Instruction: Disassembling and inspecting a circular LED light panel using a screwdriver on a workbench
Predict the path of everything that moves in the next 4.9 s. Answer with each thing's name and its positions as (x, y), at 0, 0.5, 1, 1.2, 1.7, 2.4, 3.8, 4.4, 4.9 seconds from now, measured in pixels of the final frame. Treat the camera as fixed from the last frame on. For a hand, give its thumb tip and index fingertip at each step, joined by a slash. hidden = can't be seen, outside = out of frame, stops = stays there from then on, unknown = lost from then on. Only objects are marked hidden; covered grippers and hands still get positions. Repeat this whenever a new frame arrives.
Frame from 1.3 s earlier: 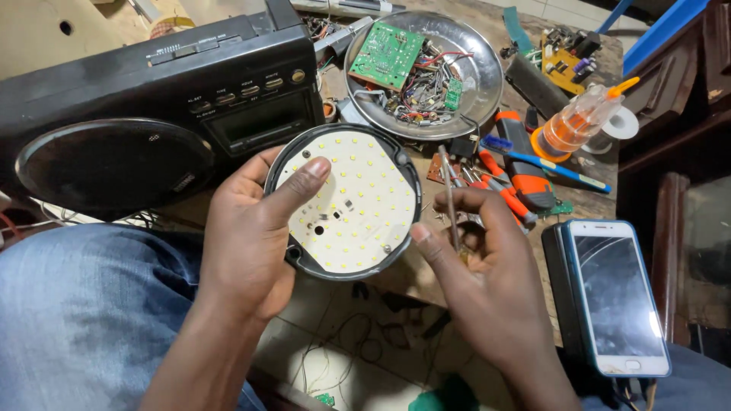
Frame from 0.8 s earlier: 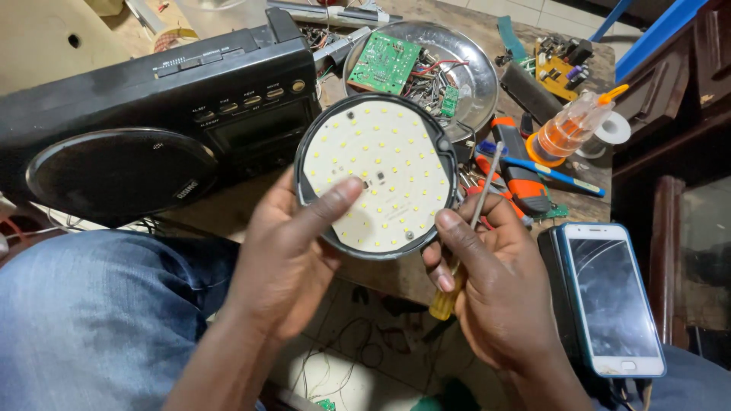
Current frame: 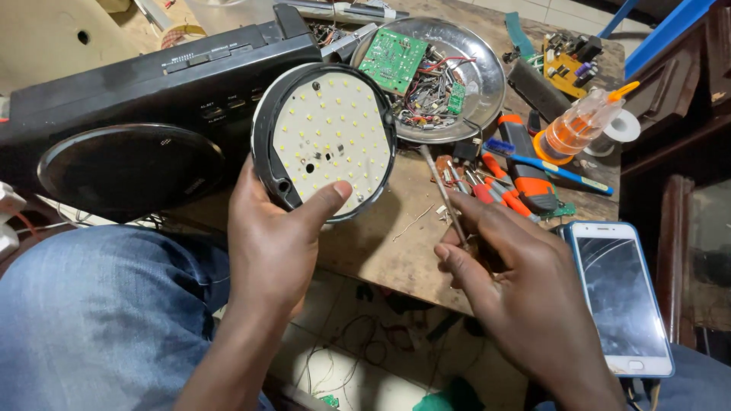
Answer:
round LED light panel: (326, 143) (320, 136) (323, 135) (321, 133) (328, 127) (341, 127) (354, 203) stops
yellow-handled screwdriver: (459, 228) (429, 239) (417, 243) (420, 238) (397, 244) (396, 249) (525, 187) (670, 238) (560, 237)
left hand: (348, 185)/(305, 132) (342, 183)/(295, 128) (341, 186)/(300, 136) (342, 182)/(295, 134) (340, 176)/(296, 139) (348, 172)/(310, 129) (343, 174)/(328, 173) stops
right hand: (442, 251)/(447, 195) (431, 248)/(428, 245) (421, 258)/(415, 237) (412, 255)/(414, 237) (408, 245)/(389, 249) (398, 252)/(387, 231) (521, 190)/(509, 197) (605, 268)/(647, 239) (533, 231)/(562, 215)

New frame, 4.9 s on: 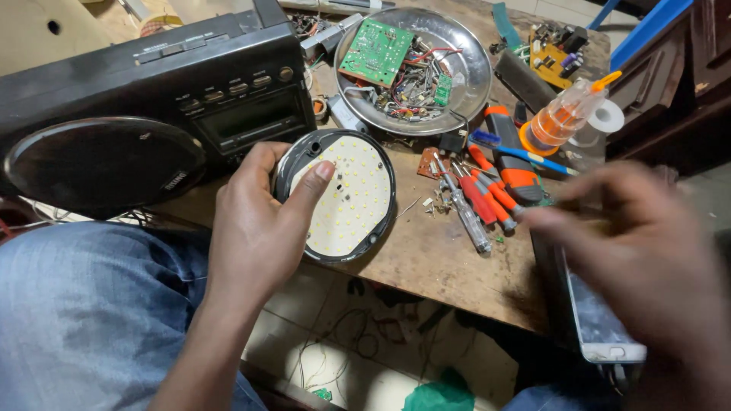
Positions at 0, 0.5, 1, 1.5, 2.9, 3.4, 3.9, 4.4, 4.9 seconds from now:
yellow-handled screwdriver: (550, 225) (419, 226) (418, 223) (403, 230) (420, 214) stops
left hand: (325, 166)/(309, 165) (322, 165)/(303, 160) (324, 165)/(310, 157) (307, 171)/(297, 147) (357, 234)/(314, 163) (362, 237)/(321, 171) stops
right hand: (522, 219)/(551, 202) (388, 250)/(417, 239) (385, 254)/(411, 232) (378, 262)/(397, 237) (420, 229)/(421, 199) (413, 231)/(421, 203) (412, 233)/(420, 208) stops

